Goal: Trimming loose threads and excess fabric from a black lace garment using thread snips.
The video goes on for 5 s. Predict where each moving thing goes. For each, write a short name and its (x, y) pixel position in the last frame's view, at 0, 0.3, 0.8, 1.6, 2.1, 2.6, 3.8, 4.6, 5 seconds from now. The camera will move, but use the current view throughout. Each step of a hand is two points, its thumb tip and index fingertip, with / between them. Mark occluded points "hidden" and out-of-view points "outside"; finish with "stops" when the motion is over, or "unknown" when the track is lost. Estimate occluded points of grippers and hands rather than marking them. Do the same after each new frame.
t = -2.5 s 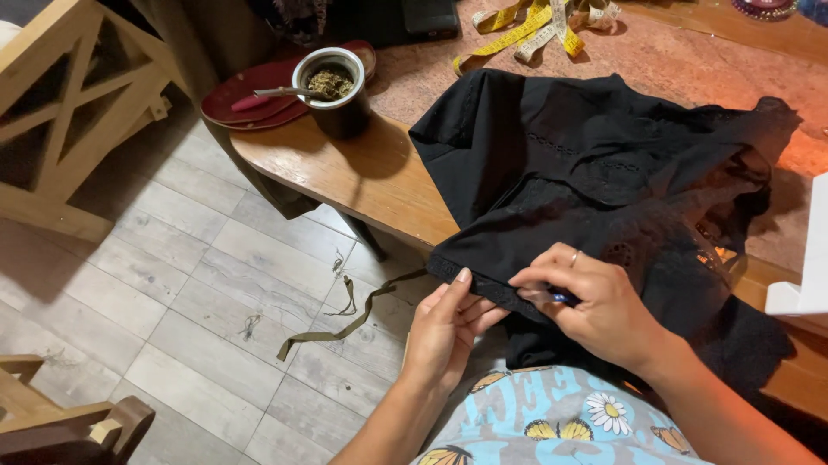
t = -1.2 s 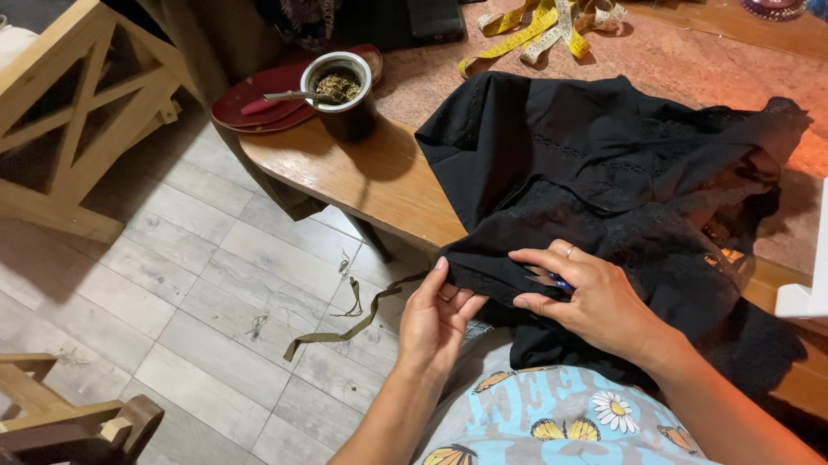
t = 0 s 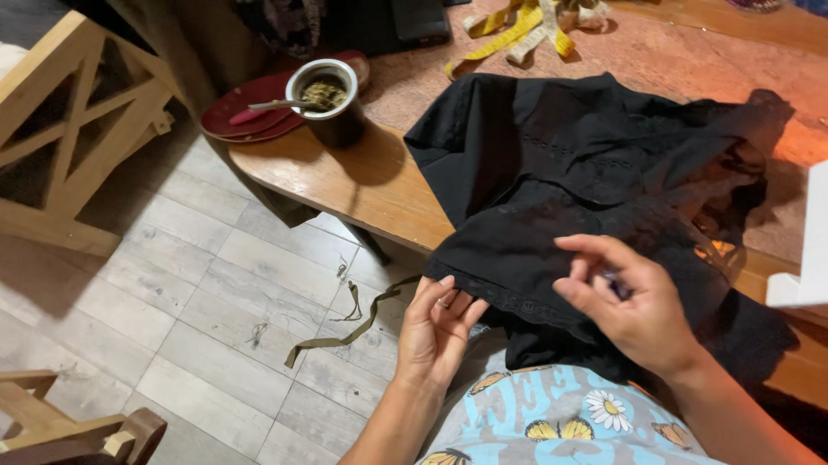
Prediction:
blue thread snips: (616, 284) (678, 339) (651, 379) (637, 299) (626, 296) (638, 292) (644, 289) stops
left hand: (455, 281)/(442, 280) (499, 291)/(476, 309) (544, 315)/(497, 336) (571, 334)/(550, 348) (566, 340)/(542, 358) (582, 333)/(574, 354) (595, 343)/(594, 369) (584, 327)/(580, 358) (579, 322)/(578, 356)
right hand: (561, 286)/(558, 250) (595, 331)/(606, 315) (591, 356)/(593, 337) (591, 289)/(585, 273) (585, 286)/(583, 266) (595, 285)/(589, 265) (603, 277)/(593, 259) stops

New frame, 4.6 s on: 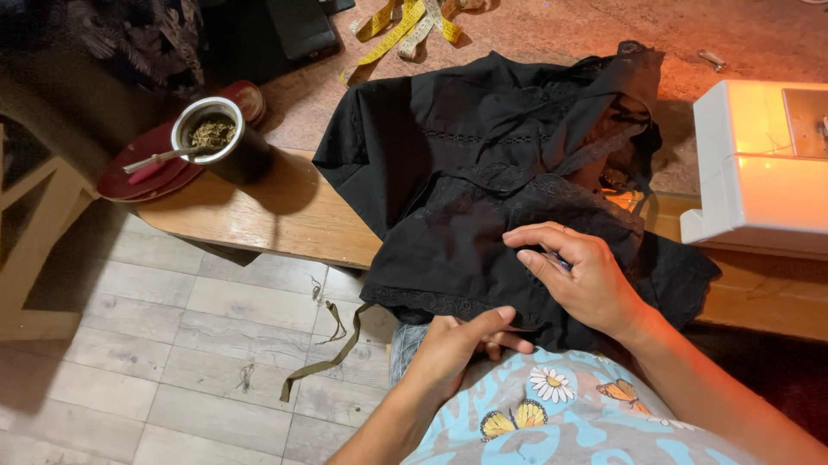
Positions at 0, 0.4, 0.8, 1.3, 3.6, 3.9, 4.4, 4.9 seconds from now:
black lace garment: (507, 196) (507, 196) (509, 200) (505, 198) (504, 199) (507, 200) (522, 198) (502, 214)
left hand: (513, 311)/(517, 342) (508, 307)/(514, 340) (507, 307)/(514, 340) (505, 303)/(515, 337) (505, 305)/(509, 342) (506, 302)/(494, 345) (514, 299)/(496, 341) (492, 307)/(493, 342)
right hand: (522, 255)/(508, 242) (522, 254)/(506, 243) (706, 307)/(694, 330) (769, 288)/(762, 303) unknown

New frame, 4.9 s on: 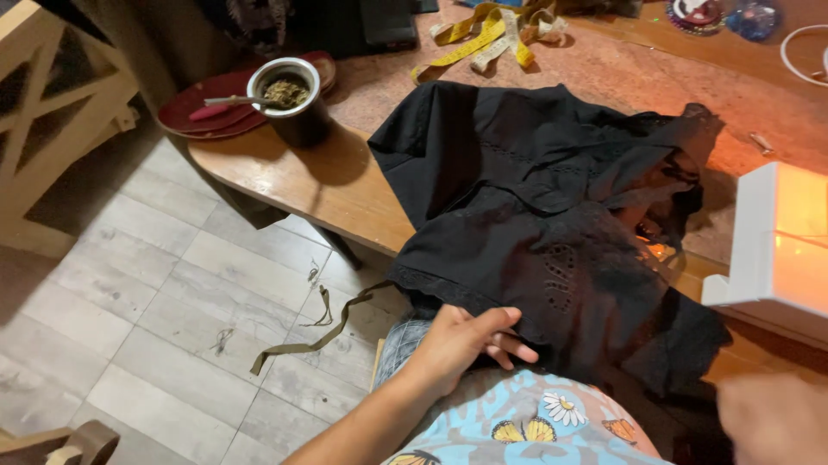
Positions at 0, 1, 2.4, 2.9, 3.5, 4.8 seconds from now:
black lace garment: (550, 226) (578, 181) (562, 206) stops
blue thread snips: hidden (769, 119) (587, 332) (585, 335) (591, 336) (595, 344)
left hand: (519, 311)/(512, 345) (500, 87)/(493, 101) (513, 271)/(521, 251) (512, 291)/(512, 274) (518, 309)/(501, 285) (514, 332)/(506, 303)
right hand: (780, 441)/(775, 458) (728, 94)/(736, 85) (544, 310)/(554, 299) (545, 312)/(553, 299) (559, 305)/(561, 294) (562, 310)/(564, 300)

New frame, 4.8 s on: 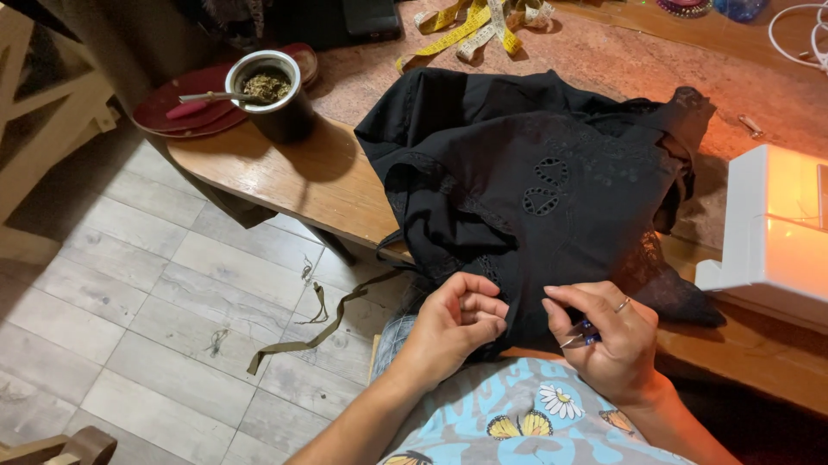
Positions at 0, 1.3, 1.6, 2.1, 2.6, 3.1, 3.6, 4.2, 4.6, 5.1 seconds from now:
black lace garment: (543, 200) (541, 199) (540, 198) (542, 198) (544, 197) (543, 196) (540, 195) (529, 190) stops
blue thread snips: (582, 335) (582, 335) (581, 336) (580, 336) (582, 337) (581, 337) (581, 335) (543, 232) stops
left hand: (502, 325)/(494, 296) (501, 316)/(497, 291) (500, 296)/(499, 261) (499, 252)/(494, 230) (509, 226)/(485, 223) (504, 211)/(482, 221) (496, 213)/(478, 222) (486, 209)/(474, 215) (479, 206)/(471, 211) (474, 203)/(470, 205)
right hand: (549, 301)/(550, 292) (549, 301)/(550, 291) (549, 300)/(549, 291) (548, 301)/(550, 291) (549, 302)/(551, 292) (549, 302)/(550, 293) (548, 299)/(549, 290) (505, 219)/(497, 212) (496, 230)/(488, 213) (497, 233)/(491, 212)

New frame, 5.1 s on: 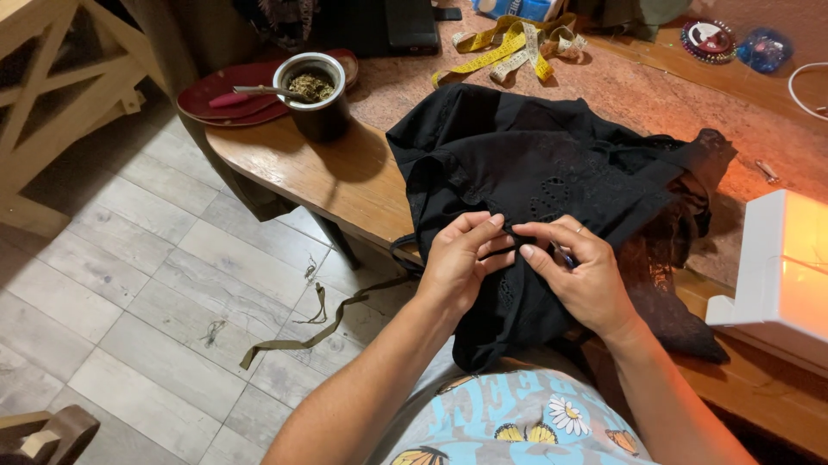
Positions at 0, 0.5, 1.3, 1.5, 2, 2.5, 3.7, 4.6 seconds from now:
blue thread snips: (563, 256) (559, 271) (596, 266) (567, 283) (540, 275) (536, 275) stops
left hand: (500, 218)/(495, 219) (496, 217)/(491, 219) (514, 230)/(498, 231) (519, 236)/(504, 240) (506, 232)/(496, 239) (504, 233)/(493, 238) (504, 232)/(490, 239) (510, 249)/(510, 253)
right hand: (522, 248)/(519, 228) (514, 262)/(515, 247) (596, 248)/(557, 241) (579, 255)/(526, 269) (541, 255)/(525, 277) (535, 256)/(523, 279) stops

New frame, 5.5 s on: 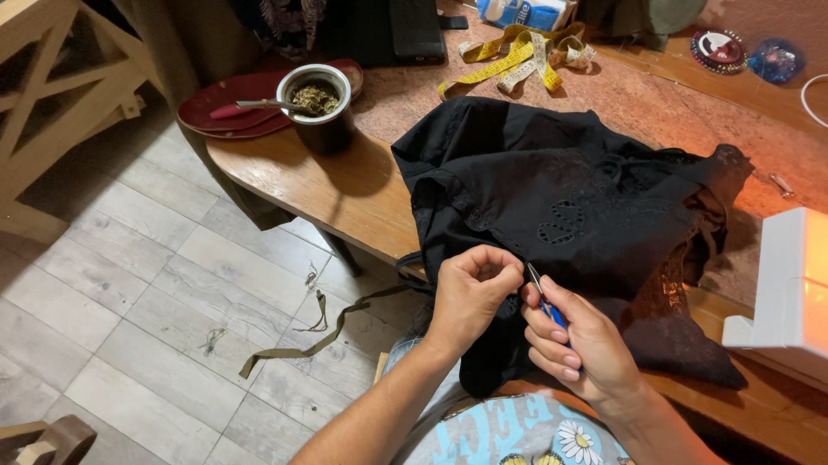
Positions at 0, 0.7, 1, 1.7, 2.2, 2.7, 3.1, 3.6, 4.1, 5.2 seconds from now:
blue thread snips: (546, 302) (569, 301) (585, 275) (573, 275) (578, 270) (574, 283) (573, 286) (582, 283) (588, 278) (566, 326)
left hand: (518, 269)/(519, 272) (519, 274)/(520, 273) (531, 268)/(521, 271) (525, 265)/(520, 268) (530, 272)/(525, 266) (534, 275)/(531, 273) (530, 273)/(533, 274) (529, 276)/(530, 275) (527, 276)/(526, 274) (521, 278)/(514, 281)
right hand: (544, 278)/(531, 303) (569, 272)/(550, 292) (551, 281)/(566, 256) (544, 283)/(555, 255) (551, 273)/(559, 262) (551, 276)/(554, 266) (550, 278)/(555, 273) (558, 278)/(561, 269) (562, 277)/(568, 269) (554, 290)/(549, 324)

